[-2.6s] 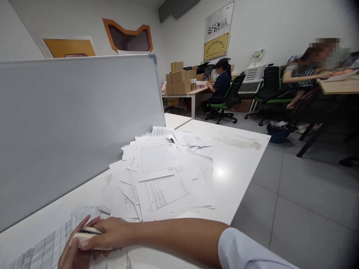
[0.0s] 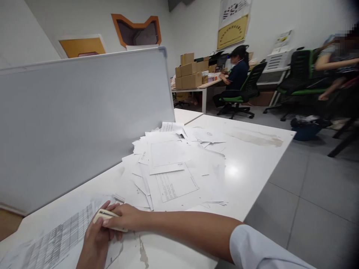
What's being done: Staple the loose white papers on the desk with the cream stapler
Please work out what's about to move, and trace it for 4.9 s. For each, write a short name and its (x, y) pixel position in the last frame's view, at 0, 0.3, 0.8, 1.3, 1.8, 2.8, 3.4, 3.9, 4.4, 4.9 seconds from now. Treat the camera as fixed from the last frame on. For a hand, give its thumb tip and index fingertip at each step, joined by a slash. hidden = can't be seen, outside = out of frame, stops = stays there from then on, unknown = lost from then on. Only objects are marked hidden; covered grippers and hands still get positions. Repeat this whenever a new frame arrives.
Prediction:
cream stapler: (109, 220) (100, 220) (112, 212) (113, 213) (109, 218) (112, 225) (112, 227) (110, 228) (110, 220) (116, 208)
left hand: (103, 214)/(108, 202) (86, 216)/(89, 218) (110, 222)/(100, 211) (112, 220)/(108, 207) (112, 221)/(110, 208) (115, 222)/(113, 208) (116, 224)/(108, 205) (111, 229)/(104, 210) (109, 231)/(101, 216) (108, 223)/(96, 210)
right hand: (100, 229)/(102, 231) (103, 228)/(103, 216) (122, 189)/(125, 208) (123, 190)/(126, 207) (114, 214)/(103, 214) (118, 218)/(104, 215) unknown

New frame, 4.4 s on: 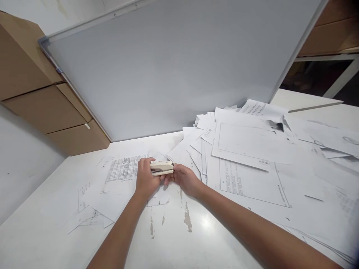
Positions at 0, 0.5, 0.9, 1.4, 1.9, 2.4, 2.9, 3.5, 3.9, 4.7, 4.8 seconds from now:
cream stapler: (162, 167) (168, 161) (168, 162) (168, 162) (166, 164) (166, 163) (164, 164) (166, 165) (169, 162) (170, 169) (173, 164)
white paper with printed table: (123, 170) (123, 170) (123, 170) (123, 170) (123, 170) (132, 162) (142, 156) (134, 159) (135, 157) stops
left hand: (158, 174)/(154, 161) (159, 169)/(152, 155) (162, 169)/(157, 156) (163, 169)/(157, 159) (163, 169)/(147, 155) (143, 161)/(144, 154) (144, 161)/(143, 154) (130, 161)/(122, 161) (131, 160)/(122, 159) (133, 159)/(123, 157) (133, 158)/(124, 157)
right hand: (172, 167)/(160, 170) (180, 161)/(174, 161) (180, 160)/(177, 162) (180, 160)/(177, 163) (178, 161)/(175, 165) (178, 161)/(175, 164) (170, 161)/(163, 162) (170, 163)/(164, 159) (173, 156)/(163, 159) (170, 166)/(165, 170) (174, 159)/(168, 165)

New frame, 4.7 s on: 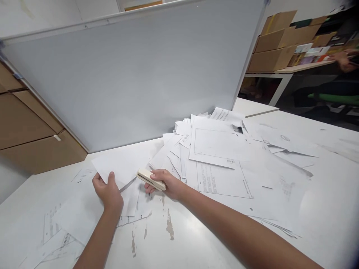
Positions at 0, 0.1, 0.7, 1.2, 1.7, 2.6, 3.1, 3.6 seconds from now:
cream stapler: (151, 179) (154, 173) (147, 180) (146, 177) (149, 181) (147, 190) (147, 187) (150, 180)
white paper with printed table: (117, 167) (116, 168) (201, 138) (202, 148) stops
white paper with faint print: hidden hidden (135, 202) (135, 202) (144, 195) (134, 192) (137, 194) (129, 189)
left hand: (113, 172)/(102, 171) (113, 171)/(102, 171) (199, 160)/(213, 152) (139, 205)/(132, 187) (121, 195)/(128, 176) (115, 201)/(121, 181) (118, 202)/(131, 181) (121, 200)/(136, 181)
right hand: (151, 176)/(146, 181) (155, 169)/(150, 175) (144, 176)/(146, 182) (143, 175)/(144, 181) (145, 174)/(146, 181) (139, 185)/(143, 196) (140, 179)/(142, 192) (144, 172)/(139, 181)

